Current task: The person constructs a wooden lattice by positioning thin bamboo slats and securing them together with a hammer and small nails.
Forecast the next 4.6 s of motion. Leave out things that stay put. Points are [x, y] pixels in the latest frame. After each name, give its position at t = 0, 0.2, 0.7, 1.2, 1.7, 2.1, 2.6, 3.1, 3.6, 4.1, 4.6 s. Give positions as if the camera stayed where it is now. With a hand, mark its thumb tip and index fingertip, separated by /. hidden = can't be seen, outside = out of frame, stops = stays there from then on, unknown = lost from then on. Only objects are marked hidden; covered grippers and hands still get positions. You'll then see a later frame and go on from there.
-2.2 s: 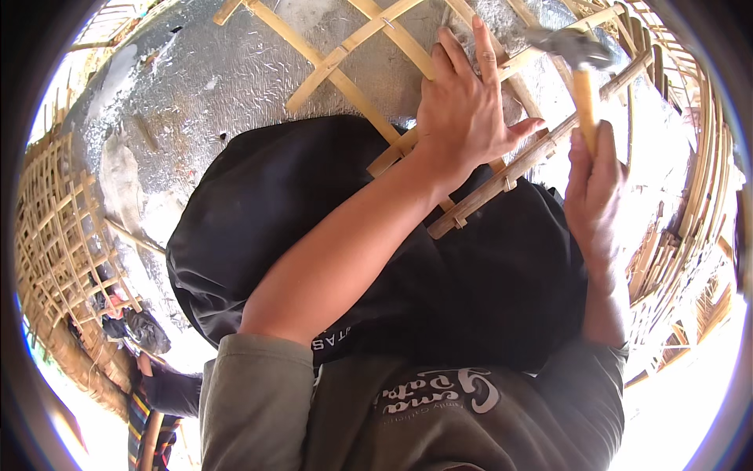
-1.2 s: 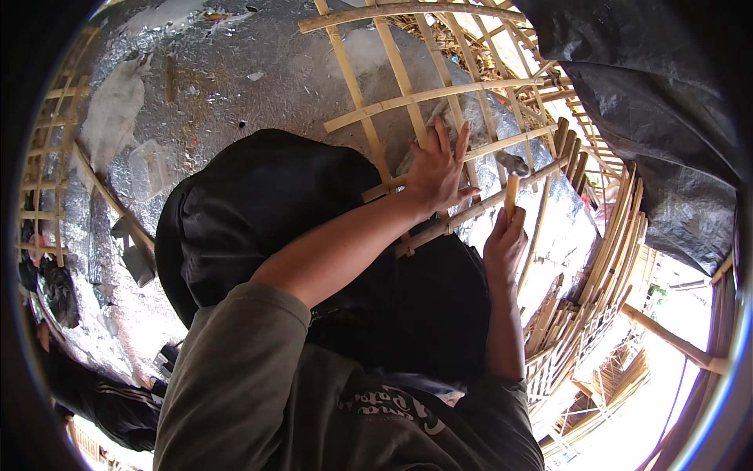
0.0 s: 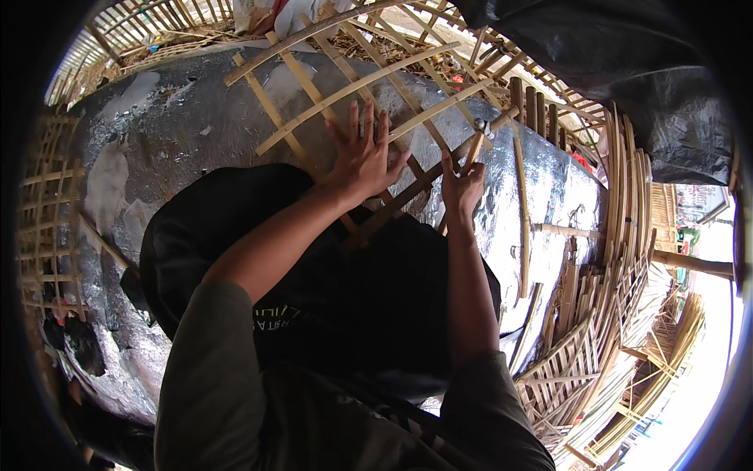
left hand: [405, 157]/[383, 113] [399, 149]/[376, 109] [314, 94]/[286, 68] [335, 110]/[314, 78] [333, 114]/[312, 82] [333, 118]/[313, 84] [335, 119]/[315, 83] [333, 111]/[319, 81] [335, 110]/[322, 84] [336, 108]/[326, 87] [340, 115]/[327, 90]

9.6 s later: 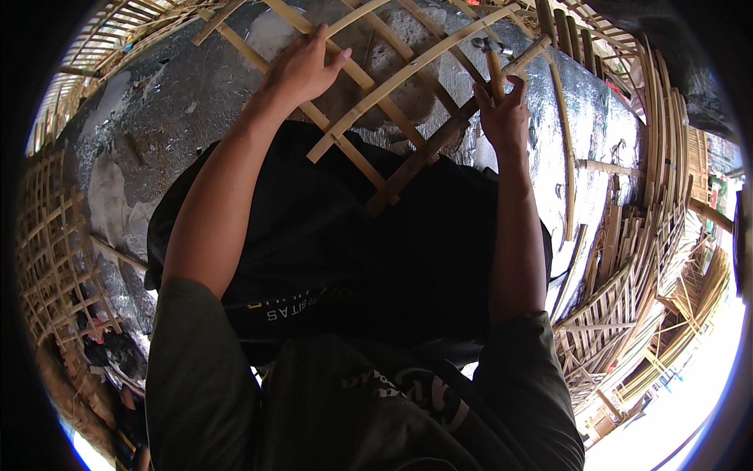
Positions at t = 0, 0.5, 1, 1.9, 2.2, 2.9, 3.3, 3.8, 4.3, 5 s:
wooden-handled claw hammer: [497, 78] [495, 77] [495, 77] [495, 77] [496, 77] [496, 76] [496, 75] [496, 75] [561, 96] [716, 285]
small bamboo lattice panel: [399, 46] [398, 45] [397, 44] [393, 40] [394, 39] [394, 38] [393, 37] [389, 37] [423, 45] [646, 120]
left hand: [348, 52]/[322, 24] [345, 52]/[318, 25] [348, 54]/[322, 28] [347, 54]/[321, 28] [346, 55]/[321, 28] [348, 56]/[321, 29] [348, 56]/[320, 28] [352, 53]/[320, 30] [396, 80]/[348, 57] [579, 169]/[506, 93]

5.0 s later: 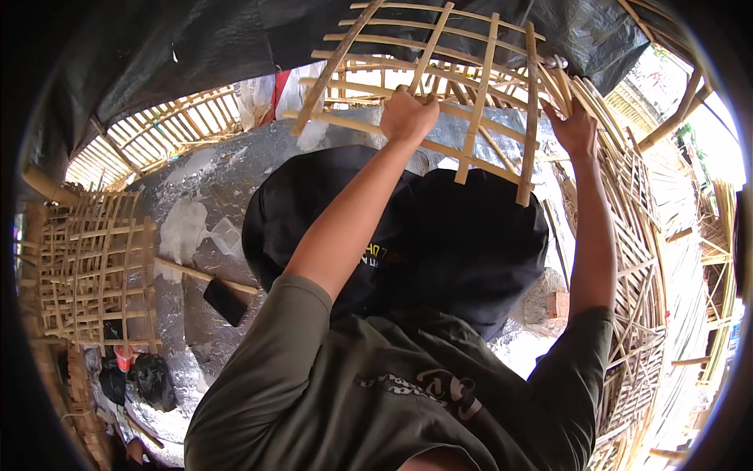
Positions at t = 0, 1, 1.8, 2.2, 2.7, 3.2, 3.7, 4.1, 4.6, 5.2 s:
wooden-handled claw hammer: [566, 93] [425, 142] [427, 137] [430, 134] [429, 141] [424, 138] [433, 148] [412, 154] [450, 131] [480, 145]
small bamboo lattice panel: [445, 77] [413, 142] [418, 148] stops
left hand: [433, 99]/[410, 99] [452, 167]/[435, 167] [410, 155]/[406, 151] [392, 130]/[372, 111] [390, 133]/[373, 115] [387, 136]/[369, 116] [379, 132]/[365, 116] [376, 132]/[365, 109] [377, 134]/[357, 119] [378, 142]/[365, 140]
right hand: [543, 102]/[566, 100] [430, 146]/[437, 144] [424, 140]/[432, 142] [428, 138]/[435, 141] [428, 144]/[432, 138] [425, 143]/[428, 132] [432, 152]/[434, 141] [407, 156]/[409, 142] [447, 136]/[452, 137] [476, 152]/[483, 155]

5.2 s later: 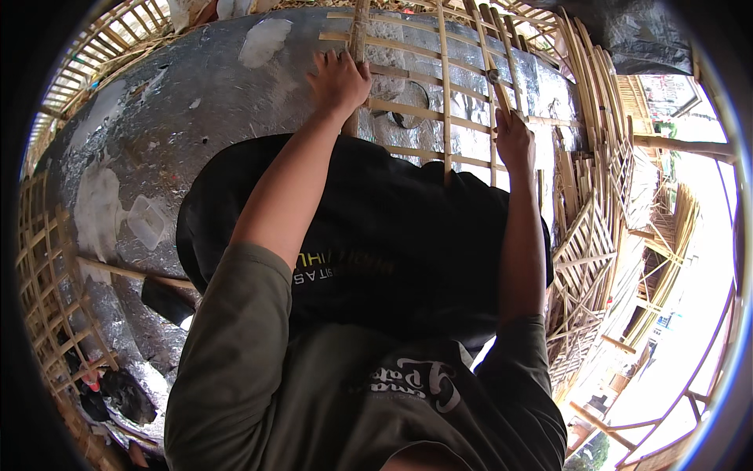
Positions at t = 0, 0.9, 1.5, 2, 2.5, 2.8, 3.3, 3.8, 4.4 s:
wooden-handled claw hammer: [504, 104] [465, 102] [456, 95] [470, 76] [470, 80] [500, 66] [485, 127] [481, 135] [484, 140]
small bamboo lattice panel: [421, 80] [417, 78] [416, 78] [430, 55] [437, 37] [471, 17] [446, 94] [441, 100] [441, 104]
left hand: [362, 63]/[341, 57] [349, 64]/[326, 60] [350, 64]/[323, 59] [366, 38]/[339, 30] [394, 11]/outside outside [391, 87]/[364, 82] [390, 88]/[371, 52] [406, 70]/[379, 38]
right hand: [498, 112]/[502, 115] [463, 110]/[468, 112] [454, 101]/[458, 106] [470, 83]/[474, 87] [463, 86]/[471, 83] [495, 71]/[501, 74] [487, 136]/[490, 128] [484, 142]/[486, 139] [487, 148]/[486, 137]

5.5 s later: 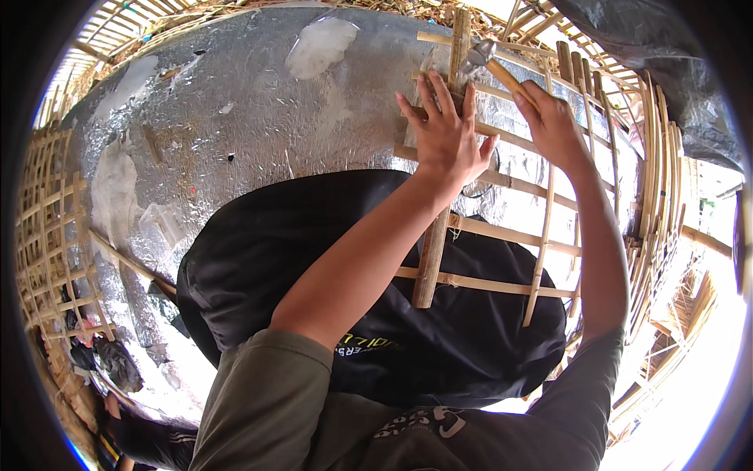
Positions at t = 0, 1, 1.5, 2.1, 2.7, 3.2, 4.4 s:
wooden-handled claw hammer: [514, 86] [508, 103] [514, 118] [523, 126] [514, 109] [521, 110] [503, 90]
right hand: [516, 96]/[522, 101] [512, 108]/[515, 102] [522, 120]/[526, 115] [523, 121]/[529, 113] [518, 114]/[520, 106] [510, 105]/[523, 102] [515, 101]/[525, 97]

